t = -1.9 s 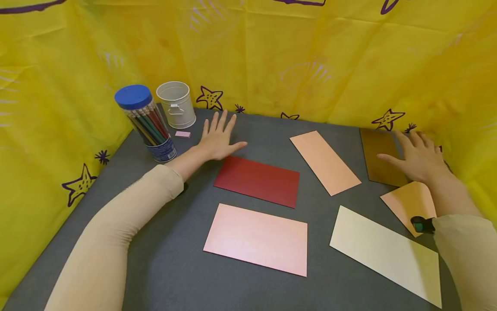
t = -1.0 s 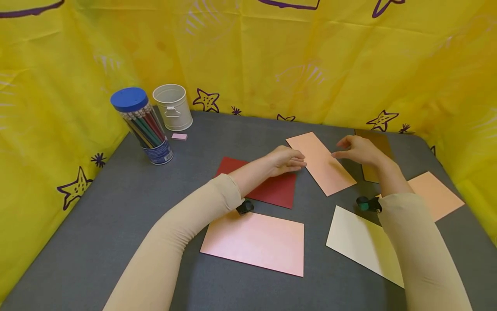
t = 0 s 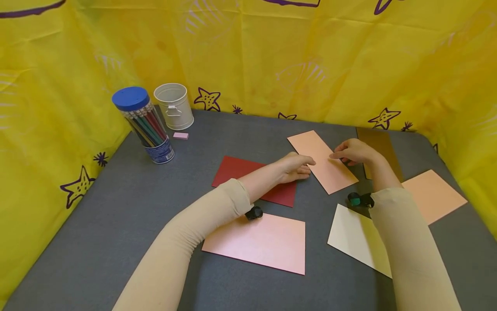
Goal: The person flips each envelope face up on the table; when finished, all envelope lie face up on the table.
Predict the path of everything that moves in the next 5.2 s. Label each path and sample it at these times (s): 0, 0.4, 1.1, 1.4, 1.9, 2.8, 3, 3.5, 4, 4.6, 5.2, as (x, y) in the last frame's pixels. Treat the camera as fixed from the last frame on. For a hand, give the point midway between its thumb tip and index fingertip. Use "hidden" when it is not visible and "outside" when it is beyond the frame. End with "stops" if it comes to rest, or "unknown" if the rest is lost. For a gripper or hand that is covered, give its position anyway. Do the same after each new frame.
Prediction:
peach envelope: (322, 162) (322, 161) (322, 158) (321, 155) (313, 144) (280, 131) (276, 125) (269, 122) (264, 123) (261, 126) (258, 130)
left hand: (310, 163) (311, 163) (309, 163) (306, 161) (275, 133) (242, 130) (238, 128) (232, 122) (226, 126) (223, 127) (221, 129)
right hand: (331, 156) (332, 158) (335, 153) (333, 144) (323, 133) (290, 144) (297, 134) (306, 128) (298, 133) (294, 136) (291, 140)

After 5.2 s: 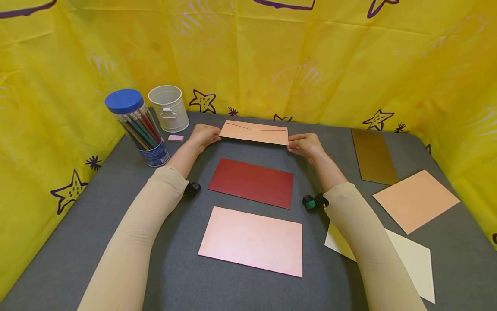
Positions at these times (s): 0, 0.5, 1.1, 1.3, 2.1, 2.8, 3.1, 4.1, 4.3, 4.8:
dark red envelope: (252, 182) (252, 182) (252, 182) (252, 182) (252, 182) (252, 182) (254, 184) (255, 183) (257, 180) (264, 167)
left hand: (217, 131) (217, 133) (217, 132) (217, 131) (236, 158) (230, 167) (226, 170) (225, 168) (224, 166) (222, 153)
right hand: (286, 141) (287, 142) (289, 141) (291, 140) (292, 156) (287, 175) (287, 180) (289, 176) (290, 173) (297, 163)

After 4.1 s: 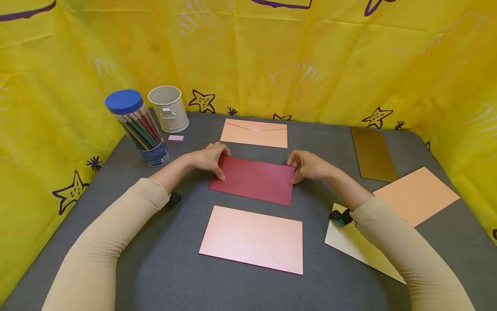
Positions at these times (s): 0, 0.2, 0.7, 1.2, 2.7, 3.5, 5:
dark red envelope: (252, 180) (254, 177) (260, 165) (262, 153) (261, 140) (259, 150) (252, 164)
left hand: (225, 167) (224, 166) (221, 153) (221, 146) (220, 135) (218, 142) (215, 152)
right hand: (288, 175) (289, 171) (296, 162) (299, 150) (301, 140) (297, 146) (289, 158)

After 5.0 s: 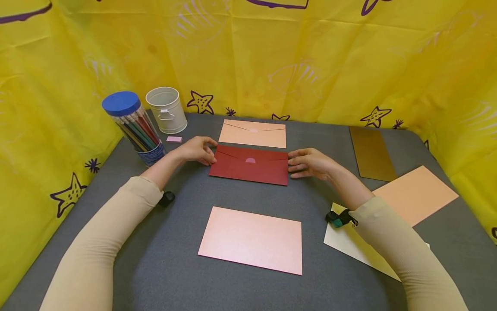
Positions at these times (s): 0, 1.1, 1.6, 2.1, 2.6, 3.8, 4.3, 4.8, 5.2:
light pink envelope: (251, 240) (251, 240) (251, 240) (251, 240) (251, 240) (252, 240) (259, 224) (273, 190) (279, 172)
left hand: (213, 153) (213, 154) (227, 153) (257, 194) (259, 216) (252, 225) (253, 208) (245, 172) (241, 158)
right hand: (287, 158) (287, 159) (287, 160) (284, 187) (287, 212) (292, 231) (295, 209) (310, 180) (317, 165)

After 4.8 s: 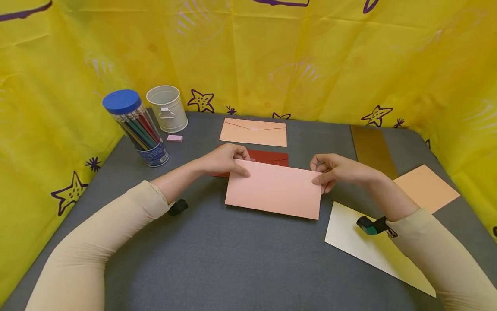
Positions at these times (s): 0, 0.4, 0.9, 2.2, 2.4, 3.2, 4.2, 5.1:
light pink envelope: (274, 189) (279, 171) (278, 151) (279, 138) (280, 137) (279, 138) (277, 149) (263, 177)
left hand: (246, 171) (242, 157) (236, 145) (231, 134) (231, 135) (230, 136) (231, 136) (232, 156)
right hand: (311, 179) (318, 164) (318, 151) (319, 144) (320, 144) (321, 144) (319, 138) (301, 163)

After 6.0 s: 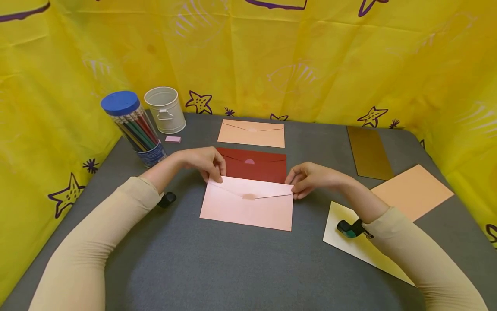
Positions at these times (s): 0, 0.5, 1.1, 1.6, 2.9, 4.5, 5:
left hand: (218, 180) (213, 185) (213, 187) (212, 187) (234, 167) (327, 159) (325, 162)
right hand: (287, 189) (283, 194) (283, 195) (283, 193) (331, 144) unknown

